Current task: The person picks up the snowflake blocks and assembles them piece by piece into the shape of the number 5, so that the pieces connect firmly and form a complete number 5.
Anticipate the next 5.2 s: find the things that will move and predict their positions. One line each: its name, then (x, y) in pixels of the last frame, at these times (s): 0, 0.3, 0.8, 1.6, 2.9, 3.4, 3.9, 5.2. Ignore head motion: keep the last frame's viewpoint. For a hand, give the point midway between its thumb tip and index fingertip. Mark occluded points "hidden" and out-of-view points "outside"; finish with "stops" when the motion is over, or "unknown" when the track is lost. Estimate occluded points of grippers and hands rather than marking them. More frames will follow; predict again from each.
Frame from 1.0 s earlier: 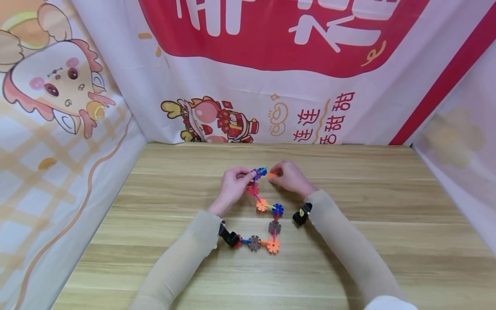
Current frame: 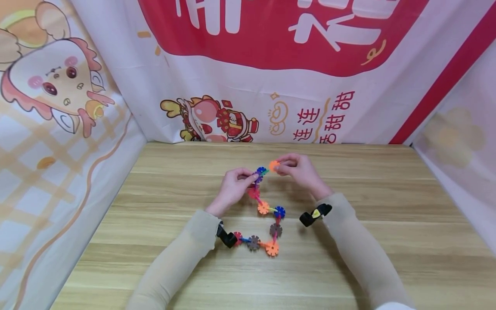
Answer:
multicolored snowflake block chain: (265, 208) (265, 209) (265, 209) (265, 209) (264, 212) (272, 213) (277, 213) (273, 218)
orange snowflake block: (274, 166) (272, 165) (273, 166) (272, 168) (271, 171) (272, 170) (270, 172) (259, 179)
left hand: (253, 176) (253, 176) (253, 176) (254, 175) (255, 178) (256, 183) (256, 186) (252, 178)
right hand: (271, 164) (270, 164) (271, 164) (271, 166) (269, 170) (271, 167) (268, 169) (283, 163)

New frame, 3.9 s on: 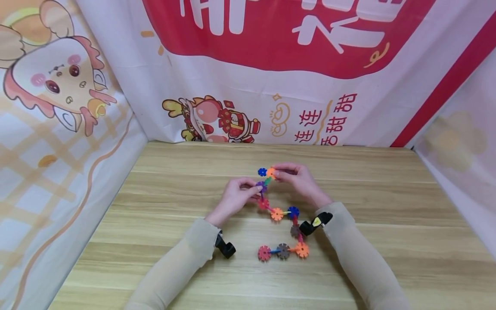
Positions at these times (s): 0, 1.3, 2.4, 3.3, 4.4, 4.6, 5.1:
orange snowflake block: (271, 173) (260, 180) stops
light blue snowflake block: hidden (288, 167) (273, 178) stops
dark blue snowflake block: (262, 172) (262, 172) (262, 172) (262, 172) (266, 170) (268, 168) (278, 168)
right hand: (269, 170) (284, 164) (270, 178) (266, 181) (261, 171) (264, 168) (274, 167)

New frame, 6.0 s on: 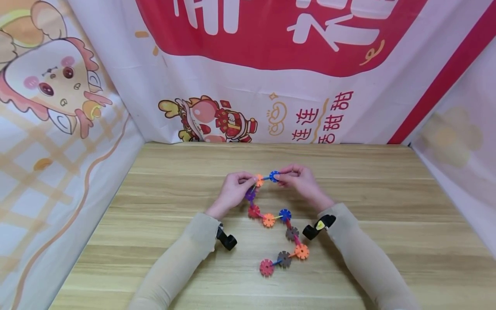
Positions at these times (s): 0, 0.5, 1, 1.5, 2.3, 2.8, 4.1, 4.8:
multicolored snowflake block chain: (270, 220) (272, 220) (273, 222) (271, 221) (269, 209) (268, 204) (267, 204) (269, 197)
orange snowflake block: (259, 181) (258, 182) (258, 181) (257, 180) (257, 169) (259, 167) (261, 175) hidden
light blue snowflake block: (267, 178) (266, 179) (267, 179) (266, 179) (267, 168) (266, 167) (268, 174) hidden
dark blue snowflake block: (274, 177) (274, 177) (275, 178) (273, 178) (275, 167) (273, 166) (274, 175) (271, 183)
left hand: (254, 178) (259, 181) (261, 181) (261, 182) (261, 171) (260, 168) (257, 169) (259, 179)
right hand: (273, 175) (273, 175) (273, 175) (272, 176) (283, 180) (280, 225) (277, 221) (273, 184)

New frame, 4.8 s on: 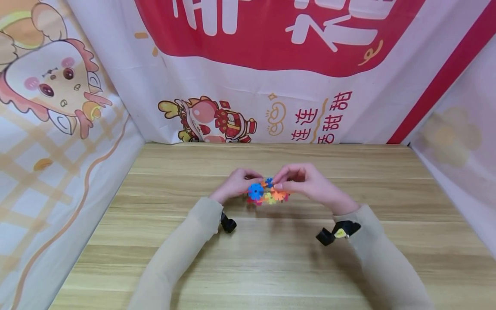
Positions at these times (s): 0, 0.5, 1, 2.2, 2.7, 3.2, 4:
multicolored snowflake block chain: (268, 197) (270, 196) (270, 197) (261, 175) (261, 174) (264, 176) (268, 181)
orange snowflake block: hidden hidden hidden (263, 202) (264, 210) (263, 213) (273, 219)
light blue snowflake block: hidden hidden hidden (259, 208) (257, 213) (255, 214) (265, 219)
dark blue snowflake block: (270, 183) (276, 194) (282, 207) (253, 212) (249, 215) (247, 214) (256, 219)
left hand: (258, 179) (262, 190) (259, 196) (255, 156) (246, 148) stops
right hand: (272, 184) (272, 165) (276, 160) (263, 150) (257, 153) (273, 181) (280, 190)

